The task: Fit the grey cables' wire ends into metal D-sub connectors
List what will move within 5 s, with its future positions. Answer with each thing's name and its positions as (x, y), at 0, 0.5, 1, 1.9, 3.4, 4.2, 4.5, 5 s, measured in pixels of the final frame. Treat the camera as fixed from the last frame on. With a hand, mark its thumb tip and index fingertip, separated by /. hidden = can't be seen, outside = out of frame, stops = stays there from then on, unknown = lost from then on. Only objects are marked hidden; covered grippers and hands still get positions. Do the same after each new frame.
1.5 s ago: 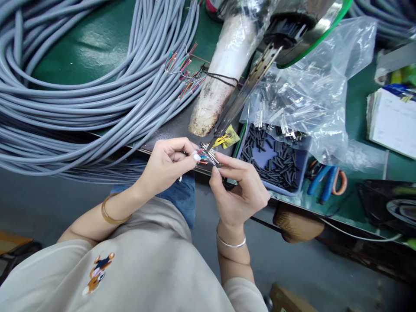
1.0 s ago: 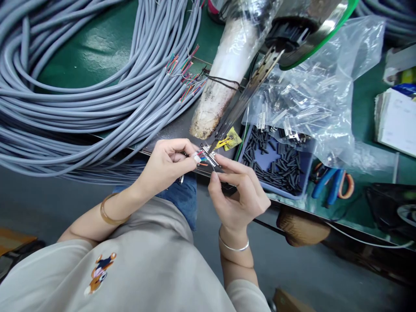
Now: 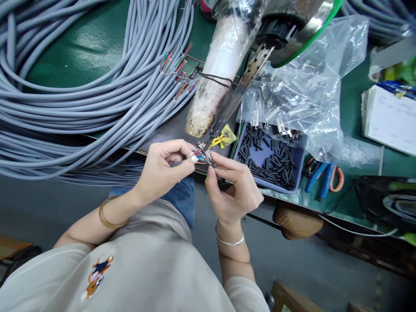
thin solder wire: (240, 128) (239, 128) (239, 127) (236, 132) (273, 154) (235, 129) hidden hidden
right hand: (209, 167)/(211, 175) (207, 164)/(209, 170) (205, 168)/(207, 176) (206, 166)/(205, 171) (256, 191)/(279, 183) (210, 168)/(212, 173) (210, 165)/(213, 170) (208, 167)/(209, 175)

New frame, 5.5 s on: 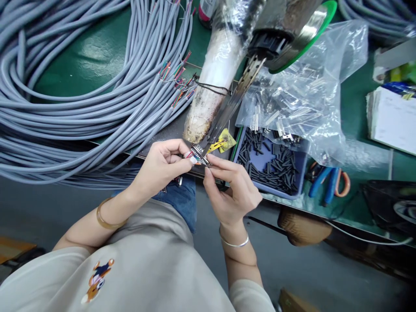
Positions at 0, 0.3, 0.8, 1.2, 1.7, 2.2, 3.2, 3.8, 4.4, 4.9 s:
metal D-sub connector: (200, 156) (201, 155) (202, 158) (198, 161) (197, 160) (200, 153) (199, 153) (200, 151) (204, 173) (202, 178)
grey cable with coloured wire ends: (185, 158) (186, 156) (188, 161) (183, 167) (183, 163) (185, 159) (185, 156) (186, 154) (185, 181) (180, 178)
left hand: (204, 165)/(188, 163) (204, 163)/(188, 161) (203, 170)/(190, 166) (198, 174)/(188, 171) (197, 169)/(186, 168) (195, 165)/(186, 163) (203, 163)/(187, 161) (202, 157)/(187, 160) (198, 186)/(195, 186) (186, 184)/(182, 179)
right hand: (206, 169)/(207, 175) (206, 167)/(207, 172) (206, 172)/(207, 177) (207, 172)/(207, 179) (202, 172)/(201, 177) (204, 168)/(205, 175) (204, 165)/(207, 173) (201, 164)/(203, 167) (208, 173)/(212, 179) (205, 195)/(206, 201)

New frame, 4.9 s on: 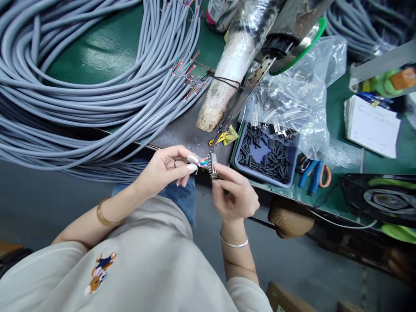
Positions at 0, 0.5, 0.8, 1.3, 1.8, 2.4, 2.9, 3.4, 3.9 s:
metal D-sub connector: (213, 165) (216, 166) (215, 163) (214, 164) (212, 171) (214, 170) (205, 155) (208, 148) (213, 142)
grey cable with coloured wire ends: (194, 163) (193, 173) (196, 168) (197, 165) (196, 166) (194, 180) (187, 165) (191, 158) (193, 150)
thin solder wire: hidden hidden hidden hidden hidden hidden (245, 141) (232, 141) (233, 135)
left hand: (200, 168)/(195, 165) (203, 175)/(202, 176) (207, 173)/(201, 171) (207, 169)/(204, 165) (206, 173)/(200, 170) (203, 180)/(208, 181) (196, 163)/(201, 164) (198, 155)/(204, 156) (203, 148)/(206, 147)
right hand: (216, 179)/(217, 185) (219, 172)/(221, 179) (219, 171)/(221, 174) (215, 172)/(216, 175) (216, 184)/(219, 190) (221, 168)/(226, 178) (233, 176)/(242, 172) (211, 161)/(213, 162) (213, 155)/(215, 155)

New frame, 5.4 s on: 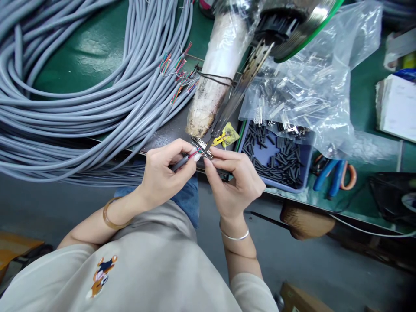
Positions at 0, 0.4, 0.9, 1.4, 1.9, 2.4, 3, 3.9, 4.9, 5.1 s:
metal D-sub connector: (202, 148) (204, 148) (200, 150) (201, 148) (201, 150) (207, 159) (206, 180) (209, 175) (207, 178) (207, 182)
grey cable with coloured wire ends: (183, 160) (184, 160) (182, 163) (184, 161) (184, 162) (186, 171) (179, 177) (183, 182) (182, 181) (181, 180)
thin solder wire: (226, 139) (228, 137) (230, 136) (228, 136) (231, 133) (236, 133) (232, 154) (235, 157) (248, 179) (251, 185)
left hand: (196, 158)/(195, 160) (196, 158)/(195, 161) (195, 160)/(194, 161) (196, 155)/(195, 160) (196, 157)/(196, 160) (198, 169)/(201, 172) (189, 171)/(182, 174) (192, 189)/(189, 185) (193, 188)/(191, 179) (192, 188)/(190, 180)
right hand: (207, 160)/(209, 165) (205, 161)/(208, 166) (206, 162)/(209, 171) (204, 160)/(206, 167) (204, 161)/(207, 171) (214, 165)/(217, 170) (203, 189)/(202, 199) (209, 182)/(214, 188) unknown

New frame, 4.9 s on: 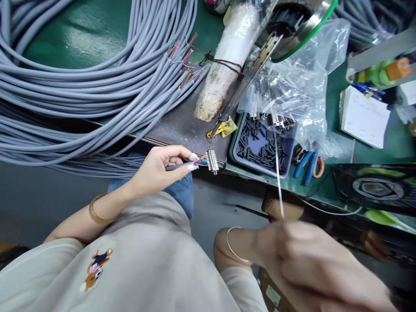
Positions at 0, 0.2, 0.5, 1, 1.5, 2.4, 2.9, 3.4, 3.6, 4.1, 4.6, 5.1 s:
metal D-sub connector: (213, 161) (213, 164) (211, 167) (215, 164) (213, 157) (204, 144) (210, 135) (212, 134) (211, 135) (212, 132) (212, 140) (216, 170)
grey cable with coloured wire ends: (188, 165) (188, 163) (187, 166) (188, 165) (191, 159) (185, 151) (189, 143) (192, 138) (191, 141) (191, 140) (192, 146) (190, 170)
thin solder wire: (252, 158) (256, 162) (236, 137) (233, 138) (233, 135) (224, 144) (229, 130) (229, 126) (228, 128) (229, 127) (228, 131) (225, 148)
left hand: (200, 170)/(197, 163) (200, 169)/(196, 163) (201, 172)/(195, 164) (200, 172)/(197, 167) (207, 168)/(197, 161) (200, 154)/(189, 152) (203, 143)/(195, 143) (207, 139)/(197, 139) (207, 140)/(196, 142) (209, 139)/(199, 141) (206, 150)/(198, 149) (206, 176)/(194, 173)

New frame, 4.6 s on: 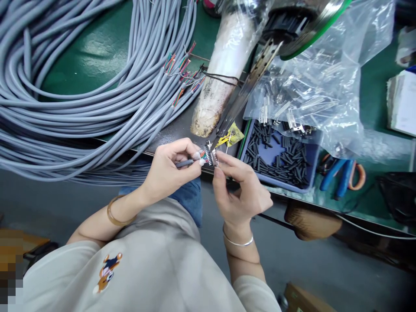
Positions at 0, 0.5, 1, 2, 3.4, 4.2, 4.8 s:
metal D-sub connector: (211, 155) (214, 190) (206, 188) (205, 196) (204, 186) (209, 184) (197, 169)
grey cable with coloured wire ends: (189, 162) (188, 189) (184, 187) (186, 190) (186, 186) (187, 180) (182, 177)
thin solder wire: (228, 146) (223, 167) (249, 172) (274, 153) (230, 158) (237, 170) (229, 159)
small black sleeve: hidden hidden hidden (259, 160) (209, 182) (199, 178) hidden
left hand: (205, 166)/(196, 165) (202, 197)/(192, 191) (194, 190)/(194, 190) (202, 203)/(195, 191) (212, 198)/(196, 190) (199, 184)/(197, 177) (204, 189)/(195, 184)
right hand: (213, 168)/(216, 172) (208, 194)/(210, 202) (221, 193)/(217, 188) (256, 159)/(264, 155) (209, 181)/(207, 185) (209, 193)/(220, 173) (218, 188)/(215, 173)

